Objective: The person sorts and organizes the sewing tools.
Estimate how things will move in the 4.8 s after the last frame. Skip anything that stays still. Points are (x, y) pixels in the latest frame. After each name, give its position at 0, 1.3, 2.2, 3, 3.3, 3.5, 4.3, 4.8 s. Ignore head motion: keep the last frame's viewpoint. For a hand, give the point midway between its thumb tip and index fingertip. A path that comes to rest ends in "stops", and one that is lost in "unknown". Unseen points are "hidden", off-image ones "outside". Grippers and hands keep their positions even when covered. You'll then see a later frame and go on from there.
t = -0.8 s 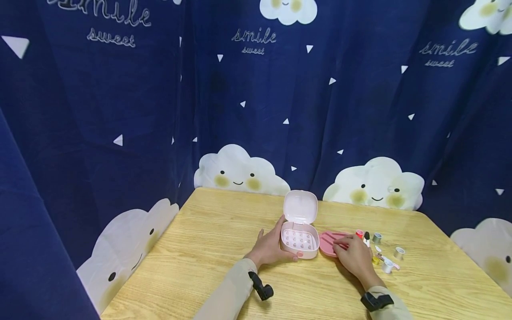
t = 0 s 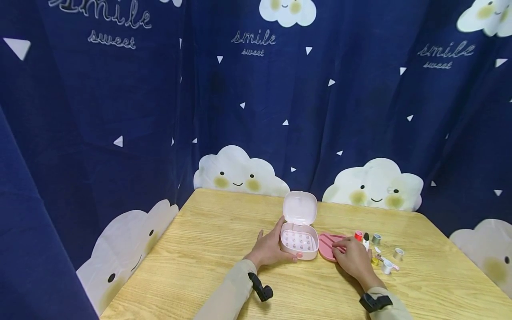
right hand: (334, 248) (334, 249) (334, 246) (338, 238) (342, 235) (346, 233) (362, 234) (362, 233)

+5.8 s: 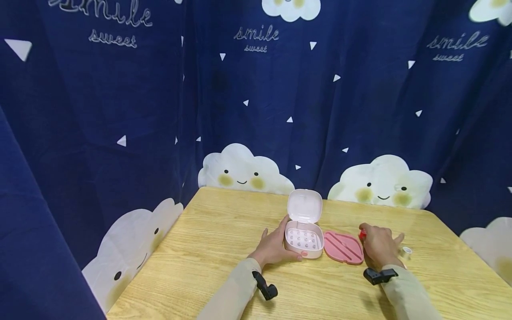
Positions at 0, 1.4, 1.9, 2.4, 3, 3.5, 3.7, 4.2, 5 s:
red thread spool: (363, 234) (365, 232) (362, 231) (357, 230) (354, 229) (347, 230) (345, 230) (337, 228) (324, 227)
right hand: (366, 232) (366, 232) (363, 230) (358, 229) (353, 228) (346, 231) (344, 229) (337, 227) (324, 226)

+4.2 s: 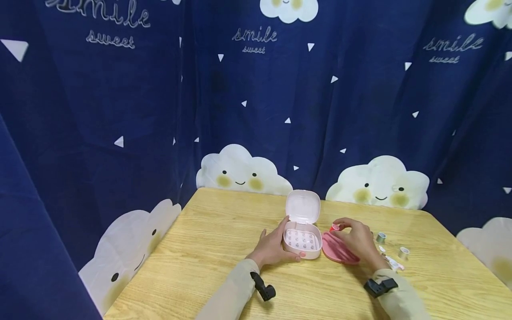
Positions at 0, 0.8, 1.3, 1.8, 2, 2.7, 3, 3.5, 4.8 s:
red thread spool: (334, 228) (321, 227) (316, 227) (314, 228) (314, 229) stops
right hand: (335, 228) (322, 226) (317, 226) (314, 227) (314, 229) (312, 231) stops

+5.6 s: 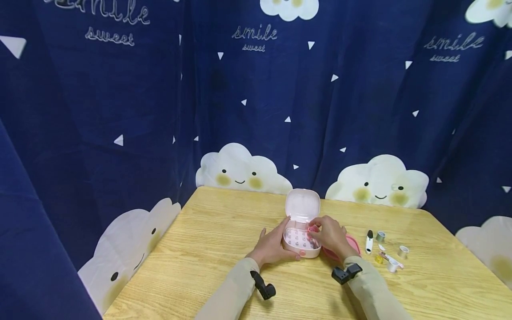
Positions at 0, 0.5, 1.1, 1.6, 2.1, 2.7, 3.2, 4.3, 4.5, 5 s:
right hand: (311, 231) (312, 230) (317, 227) (326, 227) (337, 229) (355, 234) (373, 241) (386, 259) stops

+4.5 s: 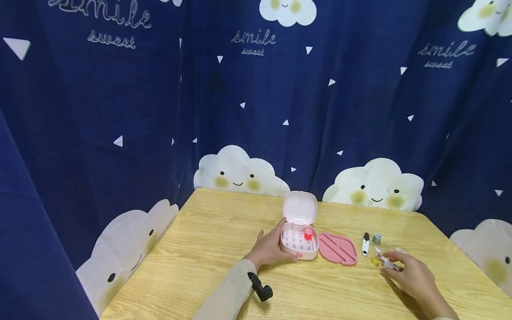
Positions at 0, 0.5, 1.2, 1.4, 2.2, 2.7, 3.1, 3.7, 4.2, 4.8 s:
white thread spool: (387, 266) (388, 266) (387, 265) (387, 265) (383, 258) (375, 250) (367, 245) (355, 237) (341, 231) (332, 228)
right hand: (383, 262) (384, 263) (383, 262) (384, 262) (380, 255) (373, 247) (364, 243) (351, 236) (339, 230) (331, 226)

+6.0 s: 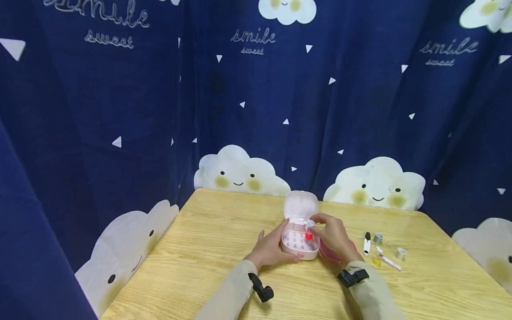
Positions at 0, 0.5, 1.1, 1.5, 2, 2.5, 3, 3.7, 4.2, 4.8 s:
white thread spool: (310, 223) (306, 225) (303, 227) (302, 228) stops
right hand: (312, 224) (306, 226) (303, 228) (303, 230) (303, 232) (303, 233) (304, 234) stops

